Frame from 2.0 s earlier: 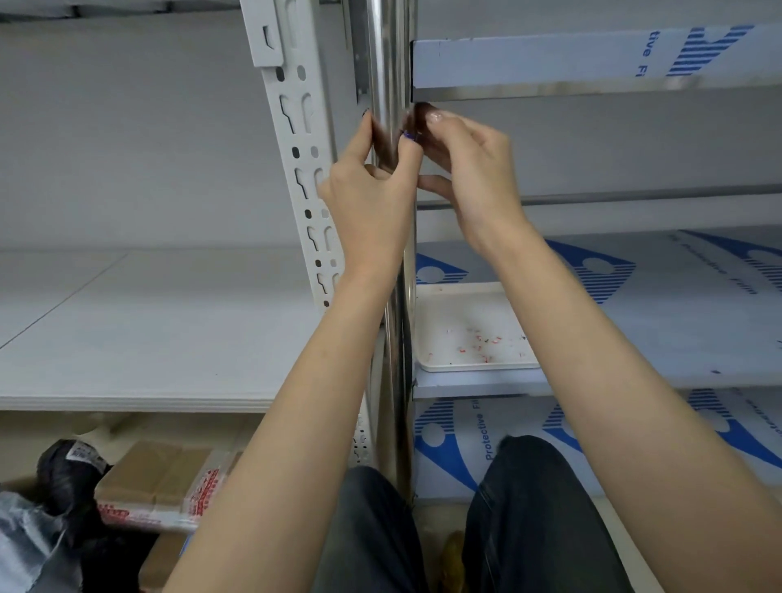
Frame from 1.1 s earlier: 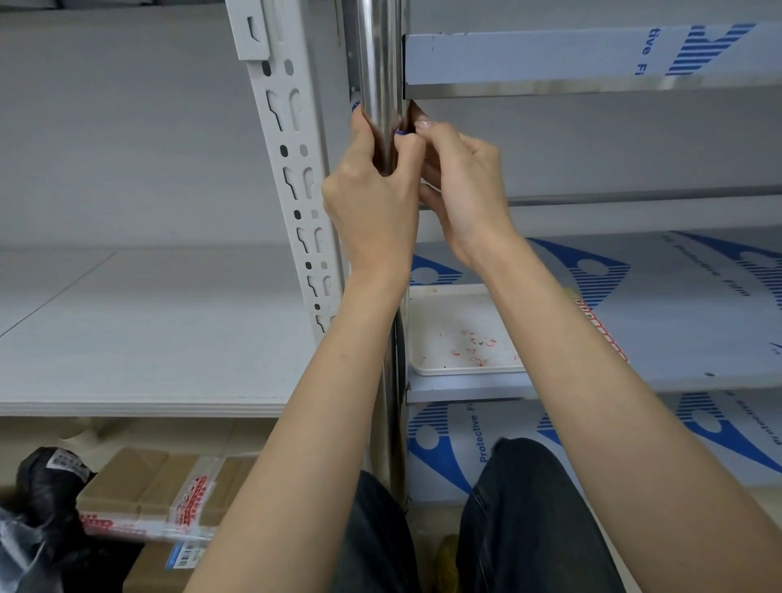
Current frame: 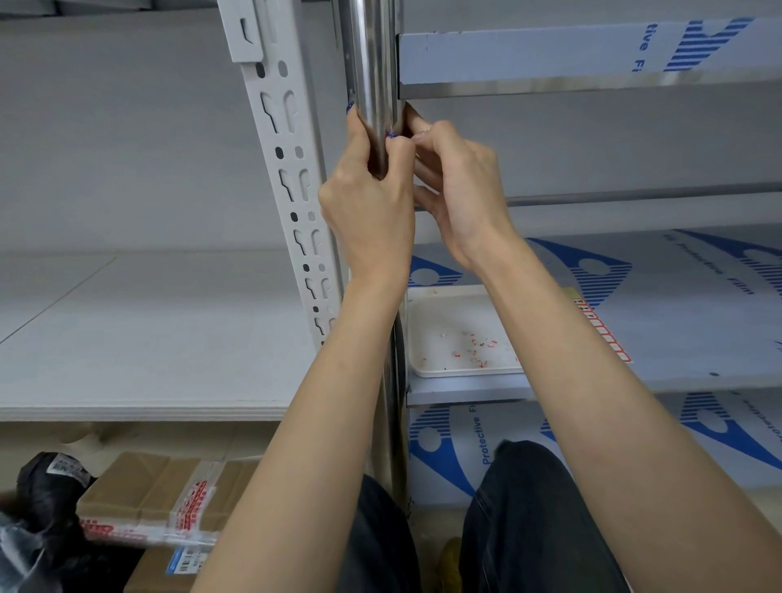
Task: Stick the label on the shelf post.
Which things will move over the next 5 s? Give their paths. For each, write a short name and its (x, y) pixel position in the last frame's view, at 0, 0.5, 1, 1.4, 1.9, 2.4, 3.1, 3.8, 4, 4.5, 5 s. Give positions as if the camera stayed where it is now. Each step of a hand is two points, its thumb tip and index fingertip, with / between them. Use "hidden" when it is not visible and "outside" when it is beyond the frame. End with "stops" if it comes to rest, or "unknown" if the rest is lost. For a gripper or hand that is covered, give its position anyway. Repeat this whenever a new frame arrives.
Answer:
left hand: (386, 134)/(365, 106) (390, 129)/(373, 121) (362, 152)/(366, 137) (392, 148)/(390, 172) (403, 166)/(373, 143) (393, 165)/(371, 148) (391, 167)/(373, 166) (392, 167)/(370, 174) (391, 168)/(373, 168) (393, 167)/(373, 154) (393, 167)/(372, 156)
right hand: (412, 132)/(388, 134) (413, 134)/(389, 138) (412, 139)/(395, 156) (410, 147)/(385, 157) (390, 144)/(394, 128) (390, 144)/(392, 133) (400, 149)/(395, 137) (394, 146)/(391, 144) (397, 150)/(389, 145) stops

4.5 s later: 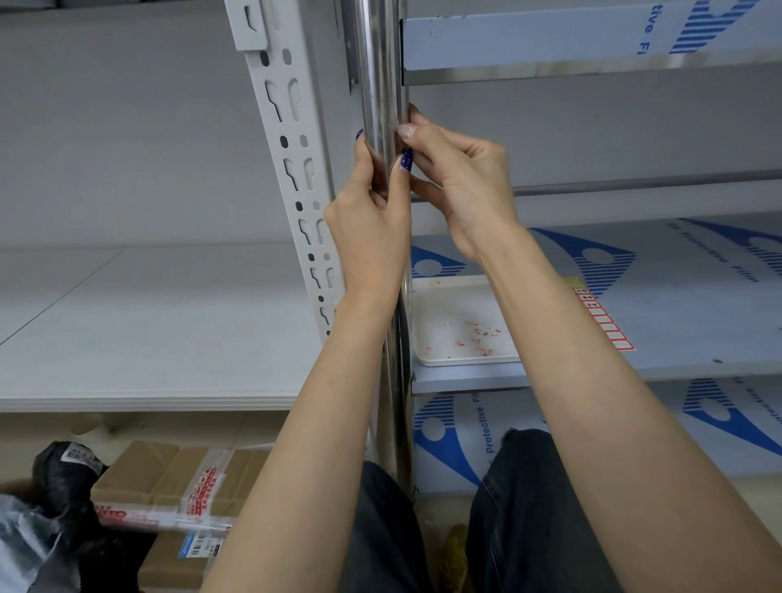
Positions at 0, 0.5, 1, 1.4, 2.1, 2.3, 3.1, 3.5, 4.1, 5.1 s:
left hand: (397, 155)/(377, 142) (397, 155)/(376, 144) (397, 156)/(376, 157) (398, 156)/(373, 159) (422, 191)/(417, 207) (409, 206)/(411, 236) (458, 288)/(480, 266) (397, 121)/(349, 133) (391, 115)/(390, 142) (362, 158)/(381, 166)
right hand: (405, 140)/(398, 131) (404, 142)/(399, 132) (404, 139)/(394, 134) (415, 148)/(408, 131) (427, 209)/(432, 170) (422, 235)/(422, 200) (495, 253)/(482, 254) (445, 171)/(430, 170) (415, 108)/(373, 150) (375, 132)/(372, 149)

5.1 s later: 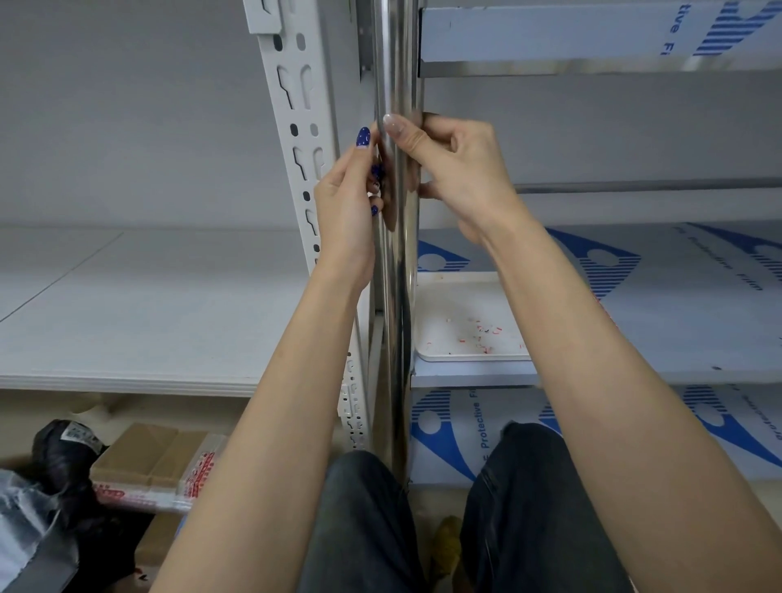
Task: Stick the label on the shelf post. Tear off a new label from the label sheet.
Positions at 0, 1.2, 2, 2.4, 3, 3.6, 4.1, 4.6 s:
red-bordered label sheet with yellow backing: (608, 318) (608, 318) (608, 318) (608, 318) (589, 314) (610, 324) (605, 275) (555, 328)
left hand: (372, 150)/(393, 159) (379, 136)/(395, 154) (478, 260)/(496, 263) (490, 319)/(510, 308) (508, 342)/(521, 324) (527, 363)/(545, 349) (555, 308)/(531, 289) (480, 302)/(483, 293)
right hand: (387, 124)/(384, 141) (422, 126)/(387, 138) (509, 228)/(477, 239) (584, 277)/(563, 278) (583, 340)/(614, 337) (614, 353)/(632, 344) (601, 316)/(607, 307) (554, 304)/(552, 296)

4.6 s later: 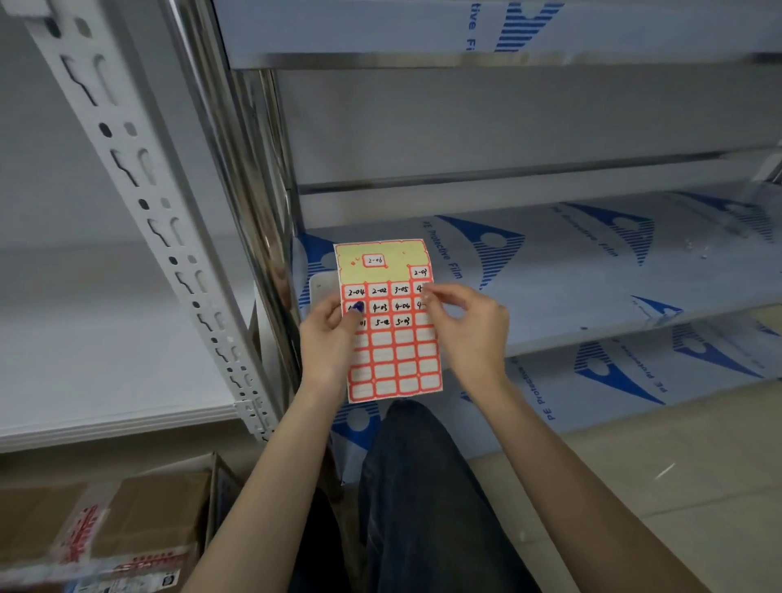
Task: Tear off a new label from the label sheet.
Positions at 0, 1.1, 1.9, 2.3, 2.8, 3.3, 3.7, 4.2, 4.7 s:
red-bordered label sheet with yellow backing: (389, 320) (318, 401) (305, 420) (309, 426) (313, 422) (304, 408) (305, 413) (318, 412) (335, 415)
left hand: (357, 298)/(359, 290) (335, 327)/(333, 323) (341, 335)/(337, 328) (343, 336)/(339, 324) (334, 340)/(335, 334) (347, 340)/(344, 327) (348, 341)/(344, 334) stops
right hand: (426, 292)/(427, 284) (376, 323)/(385, 289) (354, 333)/(371, 296) (360, 330)/(372, 301) (359, 334)/(373, 305) (357, 334)/(379, 312) (365, 329)/(380, 317) (375, 326)/(388, 313) (390, 310)/(406, 296)

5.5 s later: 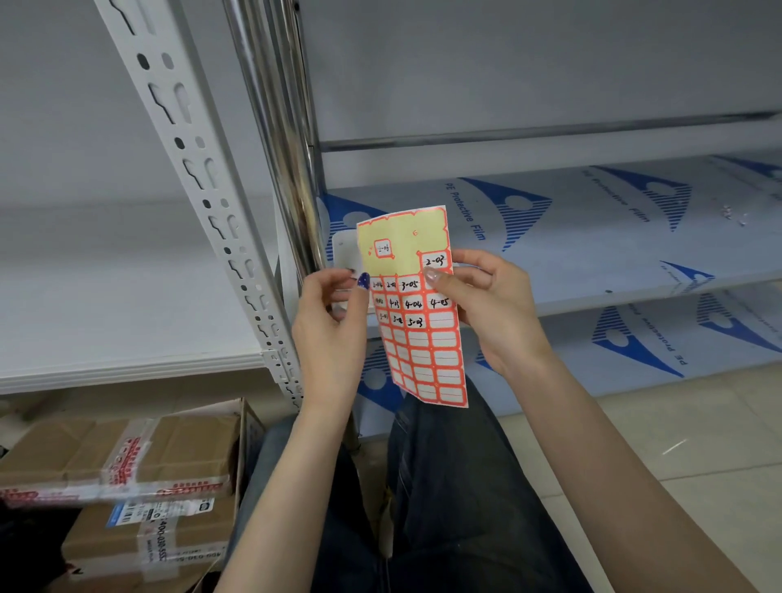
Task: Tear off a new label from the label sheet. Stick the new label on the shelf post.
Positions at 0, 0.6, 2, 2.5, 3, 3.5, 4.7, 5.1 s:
red-bordered label sheet with yellow backing: (413, 307) (413, 310) (405, 322) (410, 317) (429, 327) (501, 248) (491, 260) (470, 257)
small label marked 3-05: (411, 284) (413, 287) (399, 294) (399, 293) (398, 285) (400, 280) (379, 285) (377, 226)
left hand: (361, 280)/(351, 268) (399, 278)/(399, 277) (379, 284)/(381, 285) (384, 276)/(382, 276) (383, 273)/(383, 275) (383, 272)/(390, 274) (360, 277)/(373, 277) (351, 215)/(369, 215)
right hand: (424, 266)/(439, 251) (425, 267)/(435, 259) (417, 275)/(428, 268) (405, 297)/(418, 277) (438, 310)/(446, 293) (513, 222)/(521, 210) (489, 276)/(486, 261) (450, 188)/(440, 164)

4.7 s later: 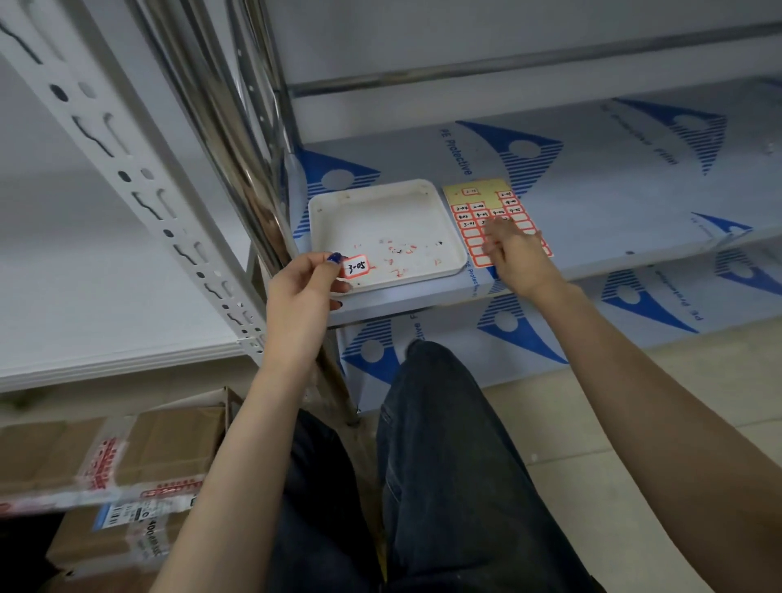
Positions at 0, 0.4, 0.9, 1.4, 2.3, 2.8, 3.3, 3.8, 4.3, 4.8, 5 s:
small label marked 3-05: (356, 267) (342, 196) (240, 124) (134, 5) outside outside outside outside outside outside outside
left hand: (332, 257)/(348, 257) (306, 182)/(329, 181) (229, 116)/(212, 105) outside outside outside outside outside outside outside outside
right hand: (491, 241)/(487, 222) (437, 137)/(422, 102) (256, 124)/(260, 53) (146, 7)/outside outside outside outside outside outside outside outside

